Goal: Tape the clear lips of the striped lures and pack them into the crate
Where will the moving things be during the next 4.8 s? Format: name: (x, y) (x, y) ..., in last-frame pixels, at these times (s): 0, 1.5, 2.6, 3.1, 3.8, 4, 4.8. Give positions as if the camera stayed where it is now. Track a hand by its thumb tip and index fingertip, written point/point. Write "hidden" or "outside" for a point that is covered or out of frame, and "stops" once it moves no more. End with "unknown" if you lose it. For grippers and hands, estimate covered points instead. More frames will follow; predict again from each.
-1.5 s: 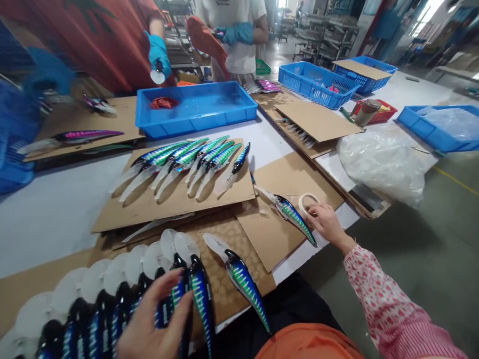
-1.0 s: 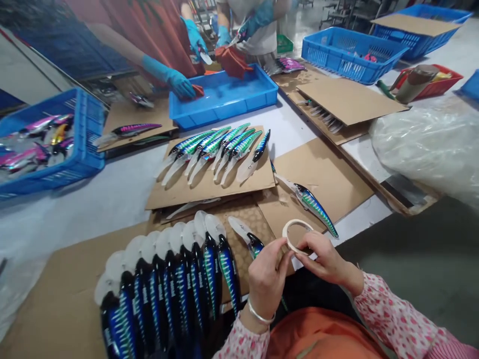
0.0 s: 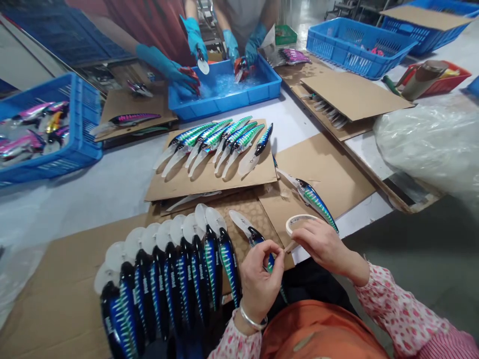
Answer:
white tape roll: (303, 225) (337, 190) stops
blue-green striped lure with clear lip: (261, 246) (270, 271) (268, 273) (267, 272) (266, 272) (266, 273) (259, 267)
left hand: (280, 253)/(280, 253) (257, 239)/(257, 234) (253, 238)/(255, 231) (253, 237)/(255, 238) (252, 238)/(253, 232) (253, 240)/(252, 233) (252, 241)/(245, 230)
right hand: (296, 241)/(292, 241) (264, 232)/(261, 233) (259, 235)/(255, 236) (260, 235)/(260, 238) (260, 236)/(260, 239) (260, 236)/(260, 239) (264, 269)/(256, 239)

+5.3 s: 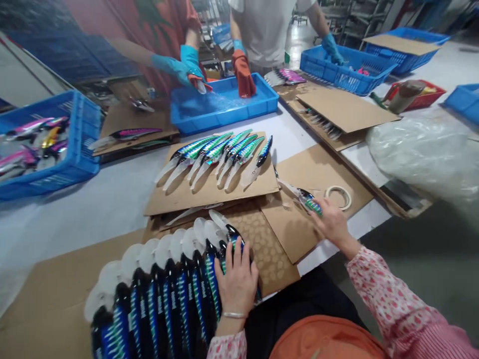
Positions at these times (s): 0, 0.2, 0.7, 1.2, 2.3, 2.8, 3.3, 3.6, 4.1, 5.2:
white tape roll: (338, 197) (338, 197) (338, 197) (338, 196) (302, 243) (306, 234) (330, 207) stops
blue-green striped lure with clear lip: (237, 245) (239, 244) (240, 234) stops
blue-green striped lure with clear lip: (308, 201) (310, 205) (295, 270) (283, 261) (287, 256) (287, 256) (287, 256) (287, 256) (284, 262) (281, 267)
left hand: (252, 263)/(253, 243) (252, 261)/(252, 242) (290, 258)/(289, 242) (284, 255)/(284, 243) (286, 259)/(287, 259) (289, 264)/(291, 264) (255, 229)/(254, 230) (263, 244)/(262, 245) (265, 248)/(266, 247) (259, 246)/(263, 246)
right hand: (309, 215)/(308, 204) (322, 219)/(320, 206) (299, 289)/(295, 272) (333, 203)/(335, 201) (302, 260)/(301, 259) (300, 245)/(298, 249) (324, 215)/(319, 204) (285, 237)/(282, 236) (268, 241)/(270, 244) (266, 244)/(267, 245)

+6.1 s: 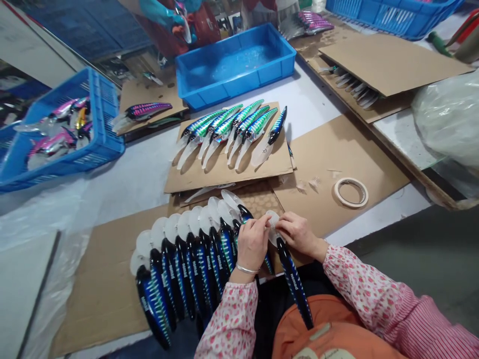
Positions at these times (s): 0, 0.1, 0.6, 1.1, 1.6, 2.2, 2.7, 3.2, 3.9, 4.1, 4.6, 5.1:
blue-green striped lure with clear lip: (289, 266) (288, 266) (289, 267) (293, 274) (290, 312) outside outside outside outside outside outside outside
left hand: (267, 227)/(271, 218) (267, 229)/(270, 223) (266, 231)/(268, 223) (274, 228)/(271, 218) (290, 271)/(280, 254) (282, 280)/(272, 265) (283, 289)/(274, 277) (290, 288)/(275, 275) (291, 288)/(276, 277) (291, 294)/(283, 281) (295, 300)/(288, 291) (296, 307)/(291, 296)
right hand: (277, 227)/(276, 231) (277, 227)/(277, 231) (276, 226)/(277, 230) (288, 269)/(283, 243) (301, 194)/(298, 187) (289, 273)/(293, 270) (294, 269)/(285, 262) (274, 287)/(266, 278) (275, 291)/(266, 283) (277, 314)/(271, 275) (277, 282)/(276, 284) (301, 238)/(304, 245)

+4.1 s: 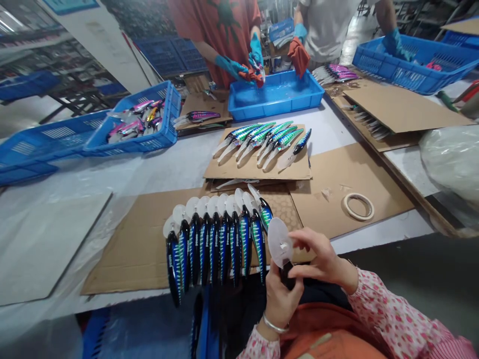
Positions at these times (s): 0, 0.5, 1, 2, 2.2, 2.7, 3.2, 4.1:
blue-green striped lure with clear lip: (287, 272) (291, 277) (288, 278) (289, 278) (287, 278) (286, 284) (286, 287) (282, 284)
left hand: (297, 271)/(291, 259) (299, 278)/(294, 270) (299, 284)/(296, 275) (281, 264)/(279, 258) (281, 266)/(283, 263) (281, 271)/(281, 263) (282, 272)/(273, 261) (277, 269)/(272, 263)
right hand: (290, 264)/(289, 237) (293, 241)/(292, 244) (315, 218)/(315, 228) (284, 289)/(285, 278) (282, 288)/(281, 279) (282, 297)/(280, 287) (283, 303)/(283, 289) (280, 299)/(280, 289)

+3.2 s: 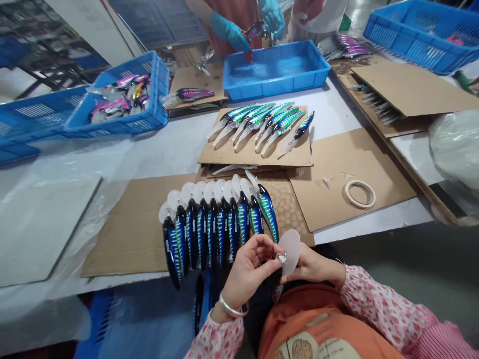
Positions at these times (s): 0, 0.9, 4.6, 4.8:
blue-green striped lure with clear lip: (284, 273) (281, 271) (273, 262) (273, 276)
left hand: (282, 259)/(273, 248) (276, 257)/(271, 250) (269, 262)/(269, 254) (266, 262)/(263, 251)
right hand: (282, 288)/(281, 275) (279, 285)/(278, 275) (267, 284)/(262, 269) (268, 285)/(259, 271)

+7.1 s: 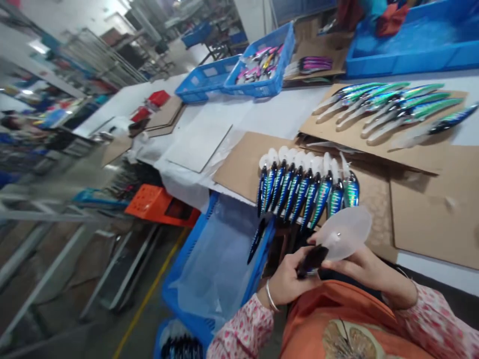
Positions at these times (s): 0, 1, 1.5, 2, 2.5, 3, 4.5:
blue-green striped lure with clear lip: (314, 259) (255, 232) stops
blue-green striped lure with clear lip: (263, 186) (263, 186) (263, 186) (296, 218) (325, 229) (330, 237) (333, 242)
left hand: (320, 281)/(316, 254) (242, 194)/(239, 192) unknown
right hand: (328, 262)/(316, 239) (343, 235)/(354, 258) outside (474, 199)/(470, 203) (405, 236)/(386, 226) (385, 227)/(388, 209) (364, 228)/(363, 214)

